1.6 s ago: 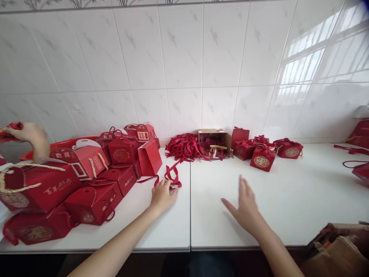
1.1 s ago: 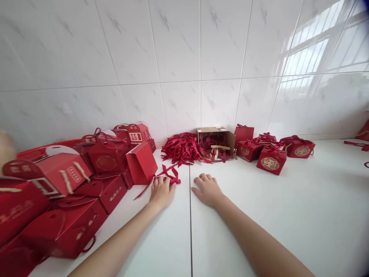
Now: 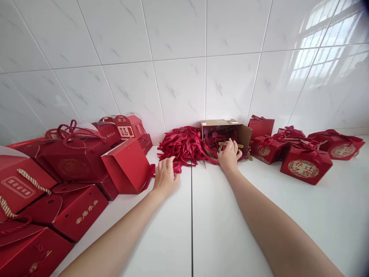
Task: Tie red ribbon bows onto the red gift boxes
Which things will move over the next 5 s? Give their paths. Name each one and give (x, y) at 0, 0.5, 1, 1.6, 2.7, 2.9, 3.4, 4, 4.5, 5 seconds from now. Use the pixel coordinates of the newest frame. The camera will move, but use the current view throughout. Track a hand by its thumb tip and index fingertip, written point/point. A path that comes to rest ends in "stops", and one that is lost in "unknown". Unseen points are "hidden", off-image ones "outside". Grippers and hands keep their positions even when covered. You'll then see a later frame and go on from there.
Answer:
gold ribbon: (229, 144) (224, 149) (213, 160) (193, 181) (205, 202) (205, 205) (195, 213) (192, 216) (193, 213) (196, 267)
red paper gift bag: (127, 165) (127, 165) (127, 165) (127, 165) (127, 165) (127, 165) (127, 165) (127, 159) (143, 166) (195, 202)
tangled red ribbon: (174, 166) (168, 171) (142, 201) stops
left hand: (175, 172)/(174, 157) (173, 175)/(174, 157) (183, 174)/(184, 171) (194, 179)/(191, 185) (192, 178)/(193, 180) (193, 181)/(193, 181) (195, 184)/(196, 183) (143, 161)/(129, 145) (134, 159)/(130, 154) (185, 207)/(166, 172)
right hand: (224, 151)/(224, 142) (223, 152)/(219, 147) (200, 169)/(196, 167) (198, 181)/(193, 182) (195, 178)/(191, 181) (195, 181)/(194, 181) (194, 184)/(193, 180) (195, 187)/(197, 182) (201, 182)/(201, 179) (204, 218)/(203, 211)

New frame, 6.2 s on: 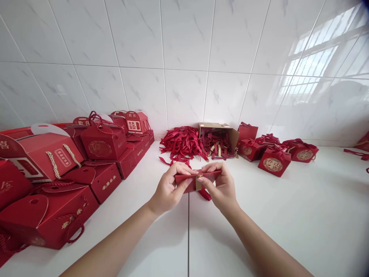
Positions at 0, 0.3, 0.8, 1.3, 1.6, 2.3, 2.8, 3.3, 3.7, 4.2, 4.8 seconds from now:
gold ribbon: (198, 183) (198, 179) (202, 179) (203, 169) (193, 166) (183, 186) (185, 185) (186, 187) (185, 187) (183, 187) (186, 184)
red paper gift bag: (196, 182) (195, 180) (211, 170) (215, 170) (212, 171) (206, 173) (205, 173) (200, 174) (199, 173) (198, 175) (196, 182)
left hand: (191, 180)/(189, 179) (200, 187)/(184, 172) (197, 183)/(194, 178) (195, 177)/(197, 178) (175, 162)/(176, 160) (188, 177)/(194, 176) (192, 179)/(196, 175) (192, 180)/(194, 179) (194, 186)/(193, 180) (192, 186)/(191, 183) (191, 182)/(189, 174)
right hand: (199, 178)/(208, 173) (198, 180)/(209, 177) (210, 167)/(221, 168) (217, 164)/(226, 164) (210, 172)/(218, 171) (197, 185)/(205, 184) (196, 184)/(204, 185) (196, 184)/(203, 183) (197, 182)/(203, 174) (196, 183)/(194, 180) (197, 182)/(199, 182)

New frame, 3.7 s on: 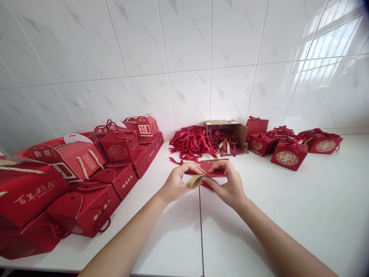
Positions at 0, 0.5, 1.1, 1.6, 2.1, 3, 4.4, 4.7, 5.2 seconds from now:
gold ribbon: (194, 182) (193, 182) (195, 179) (196, 178) (194, 178) (196, 176) hidden (246, 128) (287, 129)
red paper gift bag: (206, 168) (206, 171) (204, 176) (204, 177) (206, 177) (205, 174) hidden (277, 112) (338, 127)
long red ribbon: (208, 186) (208, 186) (208, 186) (208, 186) (208, 186) (208, 186) (208, 186) (208, 186) (221, 187)
left hand: (203, 181)/(202, 175) (201, 181)/(200, 178) (199, 177)/(197, 170) (204, 178)/(203, 175) (203, 179)/(204, 175) (203, 177)/(203, 179) (163, 151)/(164, 148) (172, 154)/(169, 150) (180, 158)/(176, 153)
right hand: (205, 177)/(211, 170) (204, 178)/(203, 175) (205, 177)/(207, 177) stops

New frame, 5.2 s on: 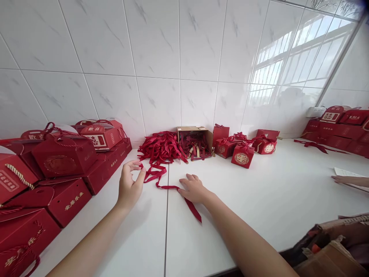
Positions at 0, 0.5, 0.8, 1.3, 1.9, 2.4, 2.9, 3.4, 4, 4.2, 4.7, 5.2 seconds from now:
gold ribbon: (240, 137) (279, 138) stops
red gift box with cord handles: (63, 155) (63, 155) (63, 155) (56, 155) (157, 186) (160, 187) (157, 189) (157, 189) (157, 189) (157, 189) (157, 189) (163, 188)
long red ribbon: (183, 194) (177, 201) (174, 200) (190, 186) (201, 183) (200, 167) (189, 168) (147, 188) (175, 203) (178, 213) (167, 204) (180, 221)
left hand: (145, 168)/(140, 164) (129, 176)/(116, 165) (114, 174)/(95, 160) (84, 158)/(43, 147) (159, 194)/(145, 166) (145, 165)/(154, 167) (145, 173)/(147, 175) (173, 194)/(163, 207) (179, 226)/(175, 227) (172, 258)/(170, 251) (144, 196)/(147, 217) (167, 185)/(160, 178)
right hand: (178, 191)/(179, 182) (179, 193)/(180, 184) (180, 193)/(180, 185) (189, 183)/(189, 178) (194, 170)/(197, 174) (201, 162)/(201, 160) (196, 164)/(189, 157) (175, 191)/(160, 171) (198, 163)/(198, 159) (202, 166)/(203, 161) (205, 167)/(209, 163) (206, 159)/(205, 161)

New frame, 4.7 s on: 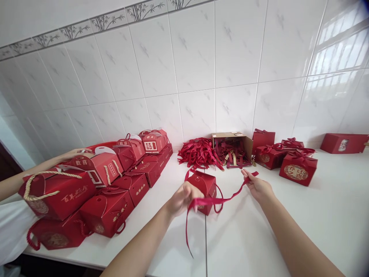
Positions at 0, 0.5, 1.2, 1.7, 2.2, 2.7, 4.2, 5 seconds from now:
red gift box with cord handles: (201, 191) (203, 188) (208, 185) (210, 186) (212, 188) (213, 189) (214, 193) (210, 200)
long red ribbon: (216, 201) (223, 219) (224, 218) (225, 217) (224, 218) (224, 219) (225, 216) (223, 185)
left hand: (192, 191)/(194, 210) (207, 186)/(201, 179) (210, 197)/(202, 170) (211, 200)/(204, 172) (214, 203)/(206, 174) (215, 205)/(207, 175) (214, 210)/(210, 175) (207, 191)/(203, 175)
right hand: (245, 174)/(250, 170) (246, 166)/(246, 168) (229, 176)/(228, 181) (227, 178)/(231, 187) (222, 183)/(229, 188) (220, 183)/(216, 168) (232, 187)/(230, 192) (242, 126)/(244, 119)

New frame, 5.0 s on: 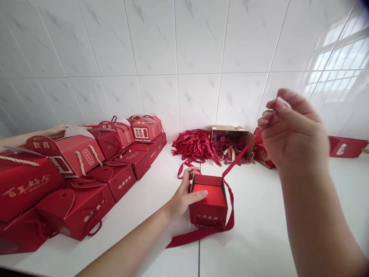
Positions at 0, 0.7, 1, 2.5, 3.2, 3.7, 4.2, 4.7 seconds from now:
red gift box with cord handles: (208, 202) (209, 205) hidden (200, 200) (204, 199) (201, 200) stops
long red ribbon: (229, 189) (231, 212) (230, 211) (226, 200) (226, 191) (227, 195) (224, 188) (222, 189)
left hand: (205, 193)/(200, 172) (193, 179)/(197, 167) unknown
right hand: (265, 110)/(272, 100) (194, 175)/(192, 170) (194, 175)/(194, 170) (226, 190)/(235, 190) (225, 182)/(224, 182) (227, 177)/(222, 201) (222, 188)/(230, 193) (235, 195)/(242, 199)

